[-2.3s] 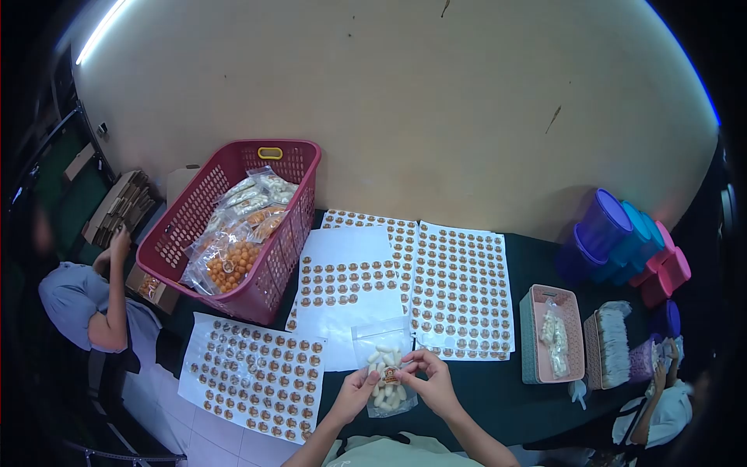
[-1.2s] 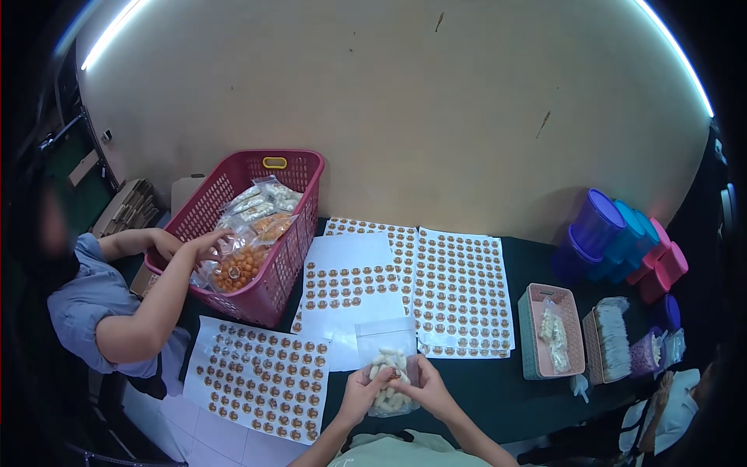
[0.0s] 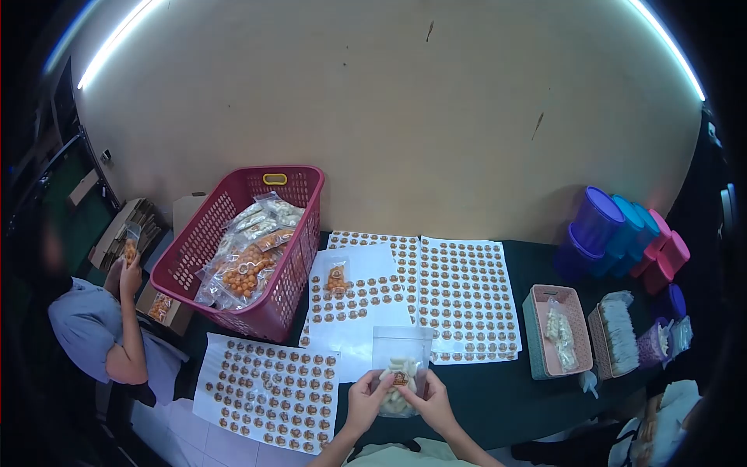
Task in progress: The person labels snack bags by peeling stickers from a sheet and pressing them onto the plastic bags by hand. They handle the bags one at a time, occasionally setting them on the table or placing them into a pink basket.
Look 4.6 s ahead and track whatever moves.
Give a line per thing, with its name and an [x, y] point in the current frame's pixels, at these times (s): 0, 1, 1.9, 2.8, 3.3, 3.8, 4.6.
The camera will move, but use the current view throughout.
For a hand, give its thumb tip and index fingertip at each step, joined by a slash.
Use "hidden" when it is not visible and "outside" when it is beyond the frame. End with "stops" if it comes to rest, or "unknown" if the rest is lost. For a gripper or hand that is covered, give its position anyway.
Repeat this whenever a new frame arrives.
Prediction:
clear bag of white snacks with round sticker: [400, 372] [405, 369] [396, 371] [421, 376] [406, 379] [396, 371] [369, 384]
left hand: [390, 381]/[392, 376] [396, 379]/[395, 371] [388, 373]/[389, 369] [417, 392]/[410, 381] [400, 383]/[394, 380] [388, 372]/[387, 370] [358, 365]/[359, 365]
right hand: [403, 389]/[410, 383] [405, 386]/[413, 381] [398, 388]/[406, 381] [421, 377]/[428, 374] [410, 378]/[415, 376] [401, 388]/[404, 379] [381, 383]/[386, 383]

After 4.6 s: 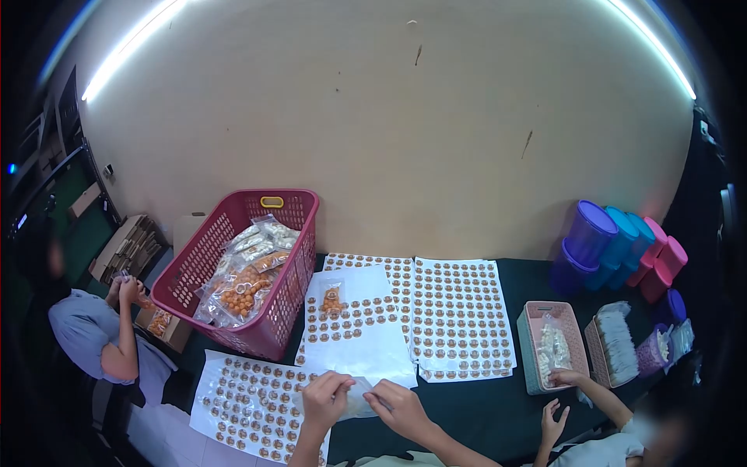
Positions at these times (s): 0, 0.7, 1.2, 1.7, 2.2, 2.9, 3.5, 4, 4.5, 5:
clear bag of white snacks with round sticker: [357, 399] [364, 431] [370, 409] [295, 385] [347, 401] [392, 378] [406, 373] [391, 384] [391, 381] [411, 375]
left hand: [347, 381]/[348, 381] [384, 401]/[391, 399] [367, 392]/[366, 398] [269, 361]/[280, 366] [340, 361]/[349, 368] [383, 406]/[382, 391] [400, 412]/[400, 397] [390, 408]/[393, 404] [394, 411]/[394, 404] [397, 411]/[397, 400]
right hand: [369, 398]/[374, 398] [382, 425]/[387, 415] [372, 410]/[386, 412] [386, 415]/[393, 417] [383, 431]/[374, 436] [391, 415]/[389, 418] [405, 408]/[398, 408] [395, 418]/[390, 420] [397, 418]/[393, 417] [414, 393]/[413, 393]

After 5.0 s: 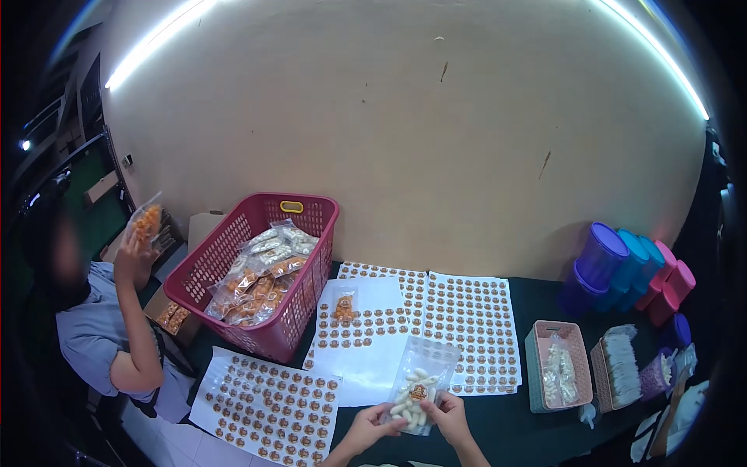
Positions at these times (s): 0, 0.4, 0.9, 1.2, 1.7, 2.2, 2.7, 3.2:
clear bag of white snacks with round sticker: [419, 386] [252, 262] [231, 295] stops
clear bag of white snacks: [553, 377] [553, 377] [553, 377] [555, 367] [559, 354] [440, 394] [400, 396] [375, 381]
left hand: [404, 419]/[405, 409] [262, 300]/[279, 289] [368, 414]/[368, 406] [375, 424]/[374, 412] unknown
right hand: [423, 403]/[421, 402] [444, 399]/[441, 396] [503, 379]/[494, 387] [549, 376]/[559, 370] [553, 368]/[565, 367] [438, 405]/[444, 397] [406, 414]/[408, 406] [457, 380]/[459, 378]

